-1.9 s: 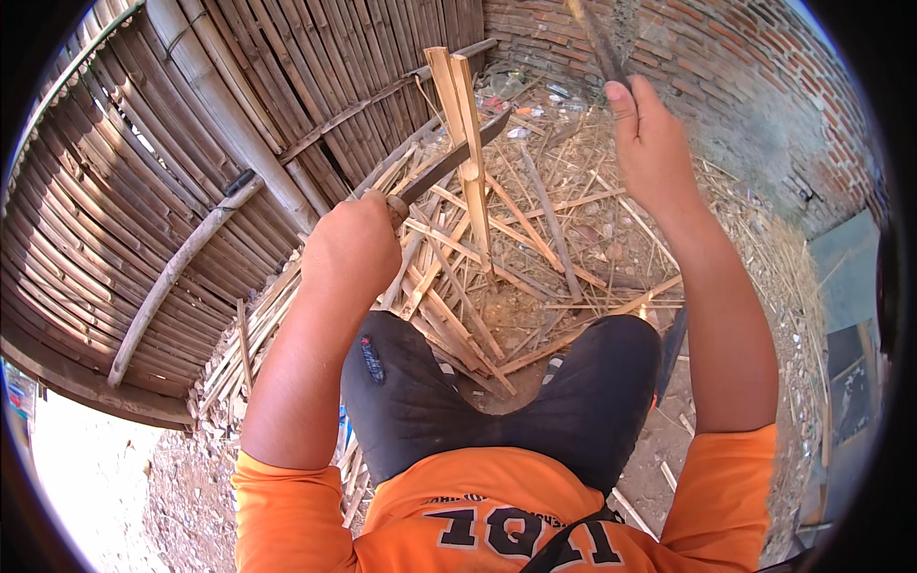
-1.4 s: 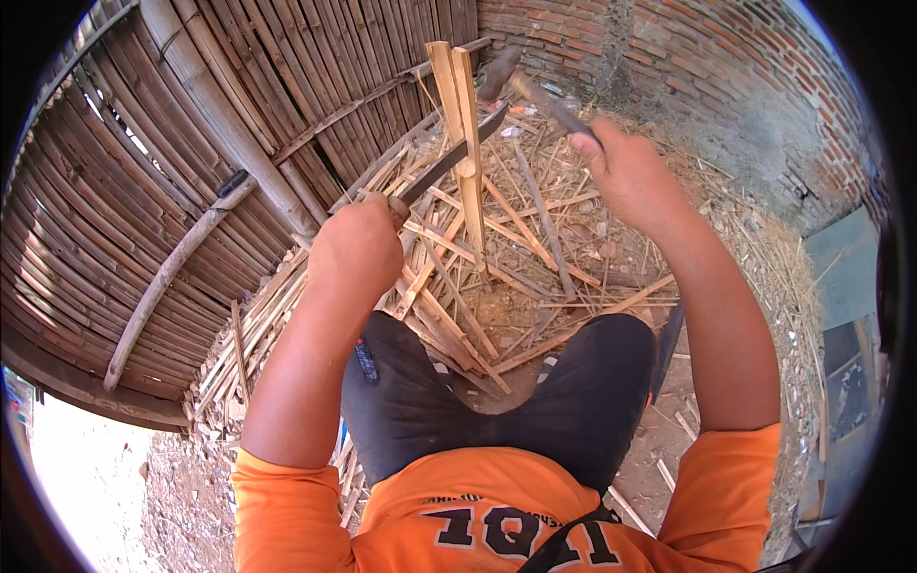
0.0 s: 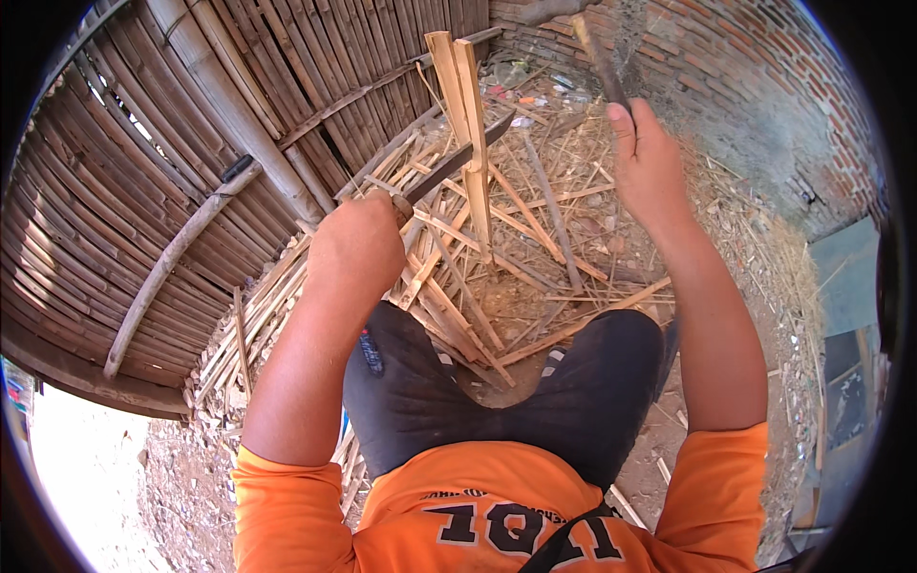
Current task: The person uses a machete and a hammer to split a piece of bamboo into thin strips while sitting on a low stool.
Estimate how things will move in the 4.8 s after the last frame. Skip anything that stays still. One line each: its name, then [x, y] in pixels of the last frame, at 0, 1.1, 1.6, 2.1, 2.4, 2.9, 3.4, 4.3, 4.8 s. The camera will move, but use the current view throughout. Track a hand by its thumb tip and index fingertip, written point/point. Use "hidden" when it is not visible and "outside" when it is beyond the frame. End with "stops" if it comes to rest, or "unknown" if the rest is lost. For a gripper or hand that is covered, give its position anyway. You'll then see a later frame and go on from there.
machete with dark blade: [444, 170] [455, 176] [455, 180] [445, 176] [464, 185] [461, 184] [465, 186] [465, 192] [485, 195]
hammer with dark handle: [603, 69] [550, 148] [560, 139] [565, 139] [531, 168] [555, 158] [563, 160] [563, 204] [573, 180]
long partly split bamboo piece: [471, 158] [482, 158] [476, 156] [464, 154] [486, 156] [485, 155] [487, 156] [481, 157] [520, 164]
left hand: [381, 232]/[374, 221] [392, 240]/[384, 227] [392, 244]/[382, 232] [390, 245]/[384, 235] [402, 246]/[397, 237] [397, 242]/[393, 236] [400, 244]/[397, 237] [406, 253]/[399, 248] [408, 232]/[409, 223]
right hand: [601, 118]/[612, 144] [574, 170]/[597, 185] [581, 161]/[599, 179] [585, 162]/[601, 176] [565, 169]/[583, 180] [578, 176]/[594, 189] [580, 182]/[593, 196] [583, 220]/[595, 227] [591, 205]/[602, 219]

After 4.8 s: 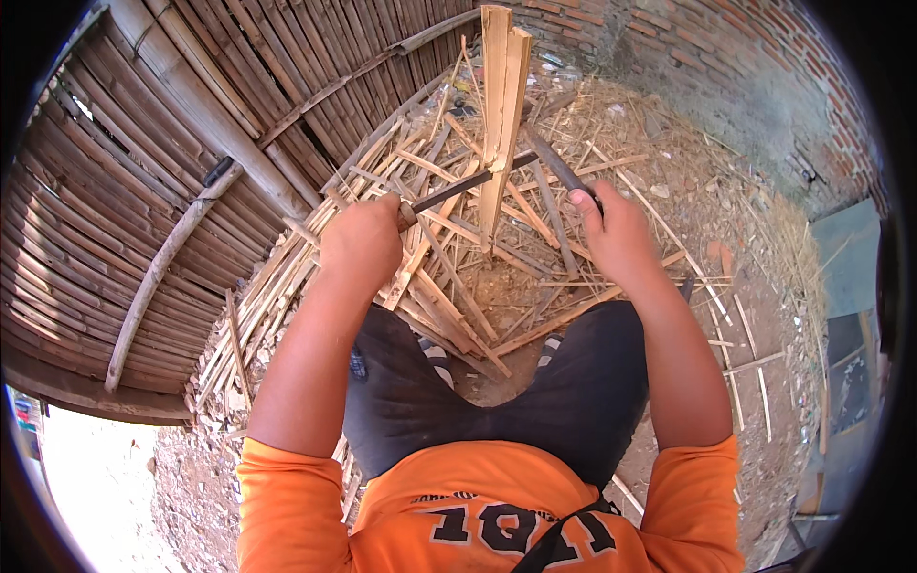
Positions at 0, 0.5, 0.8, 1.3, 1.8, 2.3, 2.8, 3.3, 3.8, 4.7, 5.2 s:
machete with dark blade: [463, 185] [480, 173] [475, 172] [482, 185] [489, 191] [498, 188] [476, 180] [476, 189] [481, 193] [476, 189] [476, 185]
hammer with dark handle: [557, 165] [620, 152] [584, 169] [597, 162] [623, 168] [596, 200] [566, 233] [565, 198] [572, 197] [675, 118] [614, 143]
long partly split bamboo piece: [499, 149] [509, 140] [504, 139] [516, 153] [528, 160] [532, 155] [502, 142] [506, 150] [513, 156] [505, 149] [502, 144]
left hand: [382, 229]/[384, 220] [415, 218]/[403, 210] [404, 219]/[401, 212] [408, 227]/[404, 223] [420, 236]/[413, 228] [420, 233]/[414, 227] [415, 234]/[408, 227] [412, 237]/[401, 231] [414, 238]/[406, 233] [413, 239]/[404, 233] [411, 235]/[403, 226]
right hand: [578, 191]/[591, 206] [632, 184]/[607, 194] [601, 203]/[586, 229] [605, 202]/[585, 228] [624, 219]/[598, 242] [603, 234]/[585, 257] [580, 252]/[569, 276] [584, 229]/[565, 255] [589, 225]/[572, 253] [666, 179]/[664, 172] [607, 195]/[611, 193]

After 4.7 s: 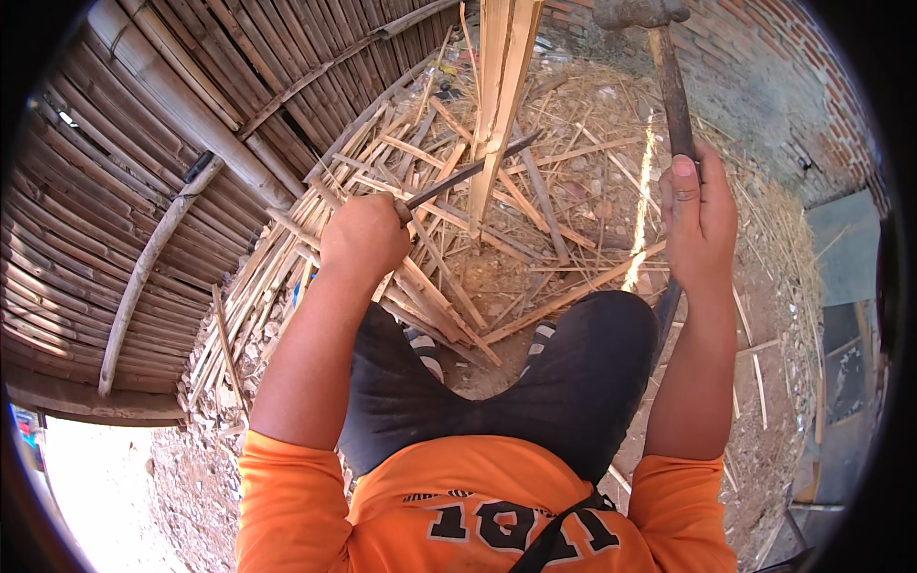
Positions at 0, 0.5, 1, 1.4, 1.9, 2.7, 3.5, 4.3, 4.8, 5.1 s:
machete with dark blade: [461, 175] [461, 170] [459, 180] [455, 177] [453, 181] [452, 184] [447, 191] [450, 196] [451, 200] [442, 202]
hammer with dark handle: [675, 100] [608, 125] [554, 177] [546, 174] [549, 172] [528, 182] [518, 185] [543, 159] [518, 185] [534, 162]
long partly split bamboo piece: [491, 132] [489, 127] [492, 130] [486, 125] [484, 122] [474, 117] [464, 113] [479, 118] [482, 129] [470, 131]
left hand: [395, 229]/[386, 222] [393, 224]/[385, 215] [391, 223]/[385, 218] [390, 217]/[384, 213] [396, 225]/[390, 222] [397, 227]/[391, 224] [400, 229]/[392, 229] [408, 235]/[404, 233] stops
right hand: [665, 165]/[662, 157] [601, 181]/[605, 178] [580, 197]/[584, 202] [565, 195]/[577, 203] [561, 197]/[570, 204] [547, 202]/[557, 208] [536, 207]/[546, 210] [544, 197]/[552, 199] [533, 208]/[543, 210] [540, 193]/[546, 193]

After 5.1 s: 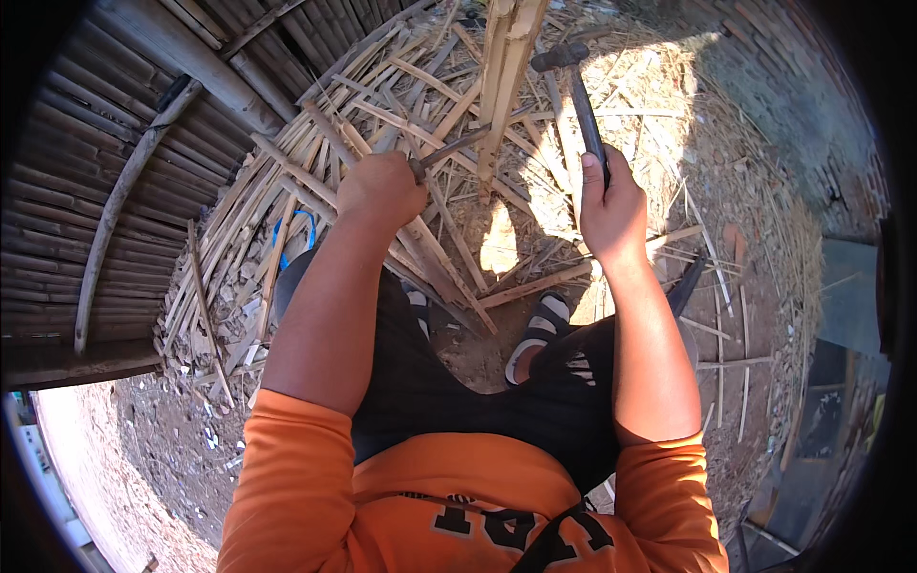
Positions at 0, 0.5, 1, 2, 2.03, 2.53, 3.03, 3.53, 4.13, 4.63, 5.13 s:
machete with dark blade: [457, 145] [462, 145] [467, 149] [471, 151] [471, 152] [471, 153] [467, 159] [473, 171] [474, 150] stops
hammer with dark handle: [586, 117] [589, 111] [544, 149] [572, 118] [584, 110] [587, 116] [530, 159] [528, 173] [578, 110] [559, 115] [575, 102]
long partly split bamboo piece: [506, 63] [511, 69] [512, 68] [504, 70] [506, 69] [499, 73] [495, 66] [531, 70] [515, 66] [503, 71] [506, 80]
left hand: [410, 187]/[398, 183] [410, 190]/[406, 189] [421, 196]/[412, 190] [414, 201]/[419, 196] [415, 201]/[419, 195] [417, 205]/[416, 200] [420, 207]/[422, 202] [423, 214]/[423, 208] [418, 186]/[422, 185] [421, 189]/[419, 188] [418, 198]/[423, 191]
right hand: [588, 159]/[592, 159] [578, 159]/[586, 159] [557, 181]/[569, 178] [574, 157]/[583, 159] [583, 150]/[591, 154] [577, 158]/[587, 174] [546, 187]/[561, 194] [539, 194]/[551, 200] [588, 144]/[597, 160] [566, 146]/[579, 157] [567, 137]/[578, 152]

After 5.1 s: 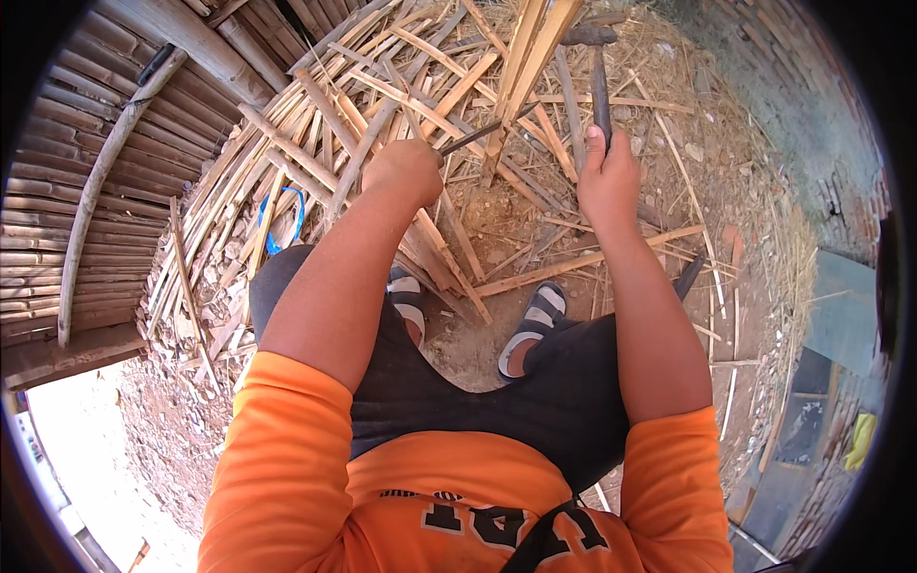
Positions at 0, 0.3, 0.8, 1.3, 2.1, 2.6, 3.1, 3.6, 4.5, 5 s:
hammer with dark handle: [600, 93] [556, 124] [575, 108] [605, 89] [555, 114] [579, 102] [594, 89] [589, 96] [633, 82] [597, 91]
long partly split bamboo piece: [523, 60] [532, 55] [530, 62] [525, 63] [516, 59] [507, 62] [502, 60] [501, 71] [514, 73] [515, 77]
left hand: [419, 181]/[423, 173] [430, 179]/[427, 178] [429, 183]/[431, 180] [430, 187]/[428, 184] [425, 186]/[425, 184] [422, 193]/[427, 189] [422, 195]/[424, 191] [423, 191]/[415, 190] [422, 170]/[425, 169] [426, 172]/[421, 173]
right hand: [589, 130]/[597, 146] [563, 156]/[575, 166] [576, 143]/[585, 156] [590, 127]/[599, 141] [563, 148]/[575, 155] [574, 134]/[587, 144] [584, 123]/[593, 138] [574, 135]/[586, 144] [620, 117]/[628, 134] [587, 122]/[594, 138]

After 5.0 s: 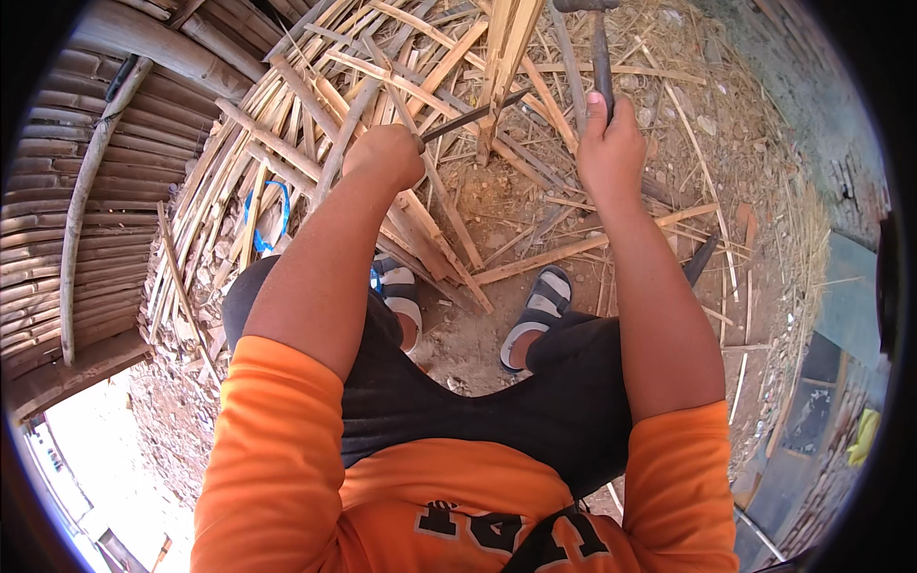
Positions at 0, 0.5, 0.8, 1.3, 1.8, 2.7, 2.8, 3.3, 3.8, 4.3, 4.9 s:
machete with dark blade: [466, 119] [471, 122] [471, 121] [464, 128] [460, 130] [460, 141] [460, 142] [460, 139] [465, 141] [460, 146] [453, 160]
hammer with dark handle: [602, 60] [634, 56] [569, 107] [563, 87] [586, 92] [554, 90] [576, 79] [573, 62] [573, 94] [543, 99] [512, 150]
long partly split bamboo piece: [506, 46] [517, 53] [507, 53] [497, 50] [486, 51] [479, 47] [483, 50] [478, 42] [486, 56] [457, 64] [325, 31]
left hand: [410, 157]/[407, 157] [422, 166]/[419, 163] [420, 168]/[415, 164] [415, 174]/[416, 170] [414, 173]/[415, 170] [415, 186]/[413, 184] [416, 185]/[413, 183] [416, 182]/[416, 178] [419, 184]/[419, 181] [418, 187]/[415, 184] [411, 195]/[409, 194]
right hand: [591, 96]/[600, 113] [610, 93]/[616, 110] [572, 138]/[586, 148] [564, 119]/[577, 132] [579, 119]/[588, 133] [555, 124]/[565, 136] [563, 114]/[572, 128] [568, 100]/[574, 116] [563, 131]/[569, 145] [539, 136]/[549, 145] [521, 170]/[533, 177]

